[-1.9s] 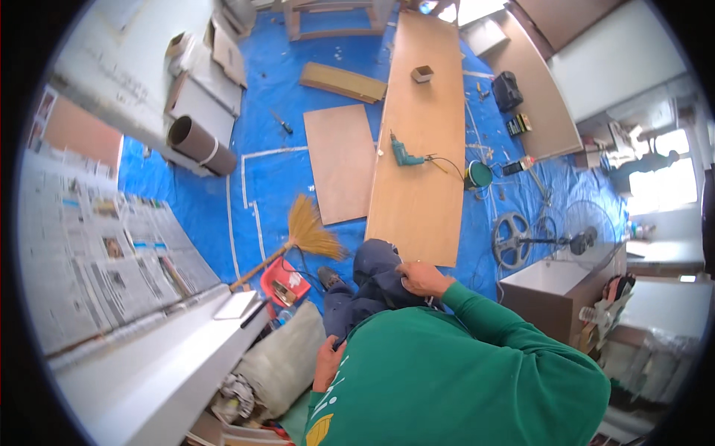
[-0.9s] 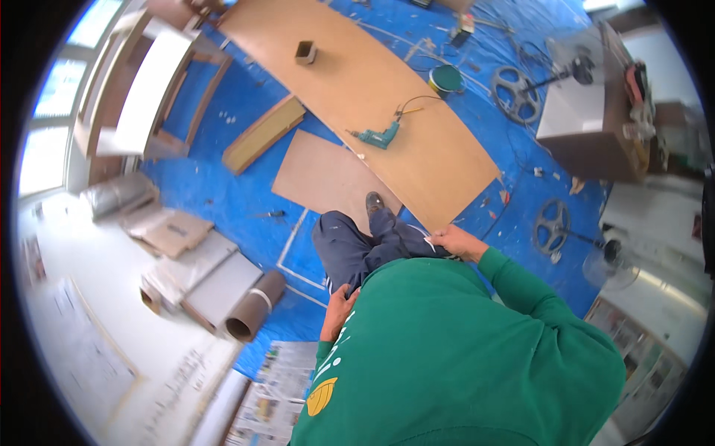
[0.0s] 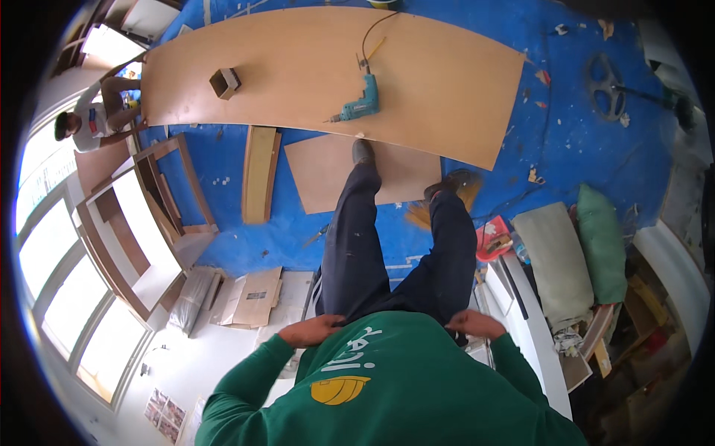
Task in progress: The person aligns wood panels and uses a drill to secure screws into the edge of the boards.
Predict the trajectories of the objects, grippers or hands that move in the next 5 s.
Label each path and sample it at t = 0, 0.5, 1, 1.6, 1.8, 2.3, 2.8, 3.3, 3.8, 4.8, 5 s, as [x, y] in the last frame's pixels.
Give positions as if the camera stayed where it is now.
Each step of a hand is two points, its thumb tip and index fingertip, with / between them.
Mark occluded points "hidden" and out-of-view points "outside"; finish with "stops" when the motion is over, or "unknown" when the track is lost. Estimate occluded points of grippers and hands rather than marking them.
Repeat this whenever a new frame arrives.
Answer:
small open cardboard screw box: [225, 83] [225, 83] [210, 92] [233, 91] [268, 82] [294, 85] stops
left hand: [344, 329]/[346, 321] [293, 180]/[283, 179] [219, 104]/[204, 102] [233, 89]/[228, 91] [264, 88]/[259, 88] [436, 110]/[444, 99] [481, 165]/[484, 156] stops
right hand: [451, 328]/[452, 332] [392, 144]/[385, 119] [372, 116]/[368, 104] [436, 121]/[441, 103] [509, 129]/[515, 129] [483, 179]/[481, 174] [481, 173]/[485, 167] [477, 163]/[480, 154] [509, 158]/[502, 152] [490, 141]/[486, 137] [505, 161]/[499, 155]

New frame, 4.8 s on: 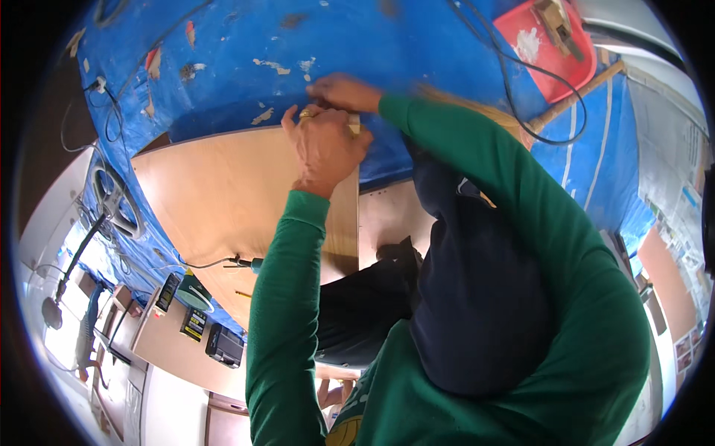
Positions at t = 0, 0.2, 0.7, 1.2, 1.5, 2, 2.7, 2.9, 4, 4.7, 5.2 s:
teal corded electric drill: [257, 265] [257, 265] [257, 265] [257, 265] [257, 265] [308, 261] [279, 269] [256, 304] [399, 311] [419, 287] [426, 283]
small open cardboard screw box: [315, 349] [315, 349] [315, 349] [315, 349] [317, 349] [315, 339] [307, 311] [312, 297] [295, 333] stops
small dark screw: hidden hidden hidden hidden hidden hidden hidden hidden [320, 197] [354, 186] [374, 188]
left hand: [360, 133]/[345, 127] [355, 130]/[338, 122] [353, 127]/[339, 121] [229, 299]/[221, 295] [323, 344]/[325, 343] [316, 332]/[322, 334] [300, 324]/[301, 319] [299, 309]/[303, 309] [312, 214]/[321, 201] [346, 196]/[359, 189] [360, 188]/[375, 175]
right hand: [306, 101]/[308, 100] [333, 55]/[331, 63] [367, 88]/[364, 88] [426, 124]/[424, 114] [300, 220]/[273, 214] [275, 253]/[276, 262] [262, 266]/[257, 278] [266, 306]/[245, 317] [415, 346]/[417, 337] [424, 326]/[428, 306] [421, 327]/[451, 277]

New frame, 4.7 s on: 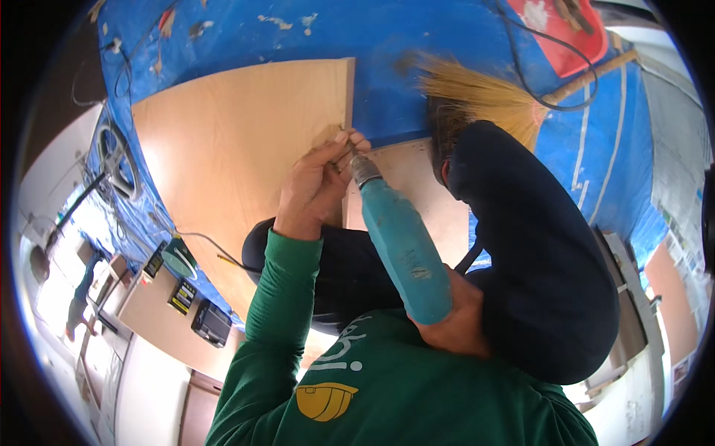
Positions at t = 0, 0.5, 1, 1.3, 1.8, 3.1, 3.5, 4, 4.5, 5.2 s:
teal corded electric drill: [403, 245] [422, 237] [453, 177] [449, 177] [442, 175] [460, 155] [456, 154] [457, 153] [442, 148] [444, 153]
small dark screw: [343, 130] [363, 132] [356, 93] [357, 95] [358, 95] [315, 103] [312, 102] [314, 101] [311, 100] [318, 97]
left hand: [333, 140]/[348, 135] [348, 129]/[366, 120] [353, 100]/[365, 88] [353, 101]/[365, 89] [352, 98]/[365, 87] [338, 107]/[412, 102] [341, 107]/[403, 102] [345, 104]/[404, 102] [347, 101]/[402, 98] [322, 109]/[402, 110]
right hand: [406, 300]/[413, 273] [401, 297]/[443, 234] [422, 256]/[451, 162] [415, 255]/[438, 161] [404, 248]/[420, 150] [412, 238]/[441, 143] [412, 235]/[434, 137] [432, 235]/[430, 130] [415, 213]/[402, 119] [409, 220]/[398, 121]

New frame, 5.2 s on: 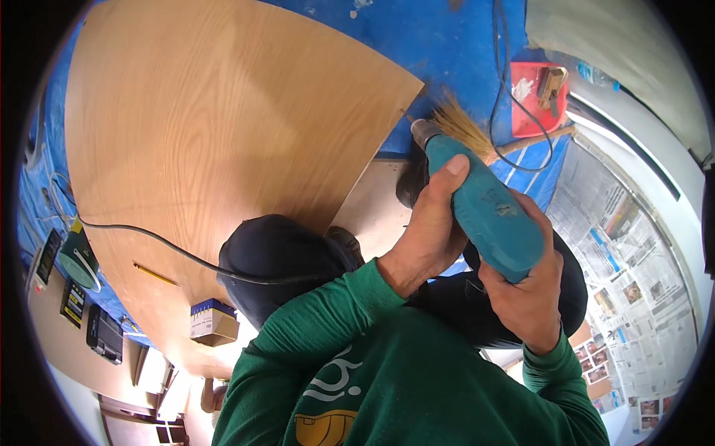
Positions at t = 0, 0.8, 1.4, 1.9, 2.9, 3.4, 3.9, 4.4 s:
teal corded electric drill: [486, 204] [479, 188] [585, 197] [166, 221] [182, 216] [187, 205] [174, 232] [277, 367]
left hand: [453, 148]/[485, 168] [439, 134]/[476, 152] [261, 237]/[275, 162] [269, 313]/[269, 304] [268, 303]/[263, 295] [291, 304]/[289, 296] [297, 302]/[293, 295] [293, 324]/[288, 314]
right hand: [487, 260]/[513, 193] [489, 239]/[506, 173] [559, 261]/[606, 214] [271, 190]/[144, 242] [219, 174]/[182, 232] [227, 163]/[186, 221] [204, 211]/[155, 248] [300, 381]/[269, 376]

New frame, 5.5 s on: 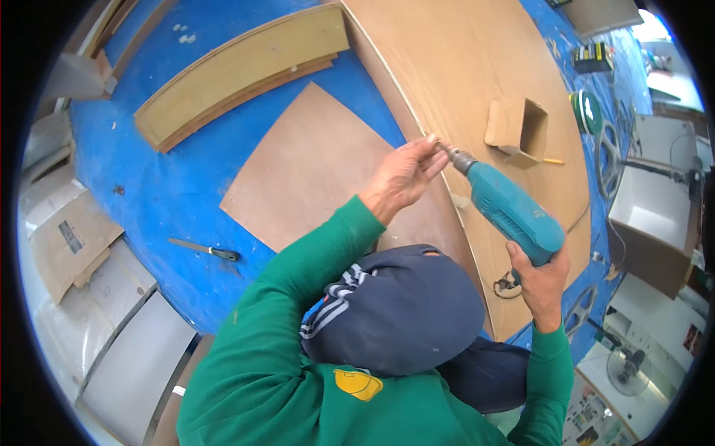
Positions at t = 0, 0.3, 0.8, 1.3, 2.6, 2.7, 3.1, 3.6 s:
teal corded electric drill: [512, 209] [501, 143] [484, 103] [478, 95] [477, 72] [484, 72] [480, 72] [471, 68]
small dark screw: [432, 139] [425, 100] [418, 95] [415, 96] [406, 81] [413, 80] [408, 82] [403, 86]
left hand: [431, 135]/[436, 136] [426, 100]/[436, 103] [419, 95]/[434, 95] [414, 95]/[430, 96] [350, 79]/[351, 85] [365, 68]/[366, 83] [400, 64]/[384, 76] [397, 62]/[386, 69]
right hand: [510, 243]/[538, 210] [507, 174]/[532, 143] [491, 124]/[511, 102] [484, 112]/[505, 92] [485, 87]/[498, 65] [493, 84]/[504, 64] [486, 85]/[499, 69] [476, 84]/[488, 61]

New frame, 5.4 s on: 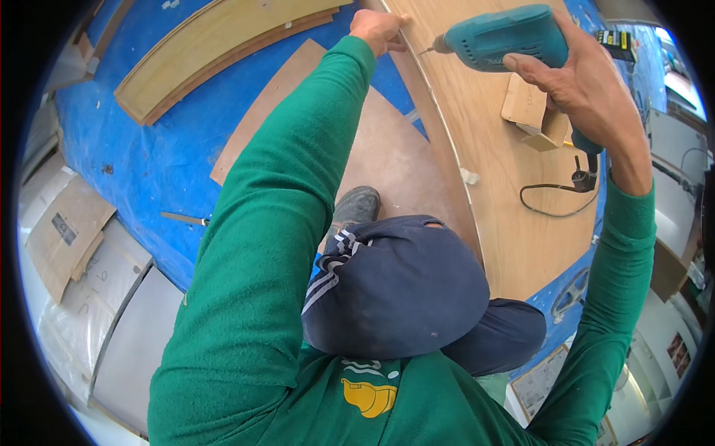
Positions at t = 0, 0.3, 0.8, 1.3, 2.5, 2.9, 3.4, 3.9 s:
teal corded electric drill: [504, 39] [501, 42] [494, 45] [488, 46] [478, 49] [556, 168] [573, 290] [549, 310]
left hand: [409, 18]/[397, 23] [413, 19]/[400, 24] [410, 18]/[396, 24] [412, 16]/[403, 24] [418, 22]/[403, 27] [417, 29]/[400, 37] [392, 41]/[389, 37] [446, 129]/[445, 134]
right hand: [500, 60]/[535, 30] [504, 64]/[538, 42] [498, 62]/[526, 37] [492, 68]/[516, 41] [498, 71]/[500, 31] [563, 203]/[586, 163] [565, 303]/[584, 297] [541, 325]/[558, 315]

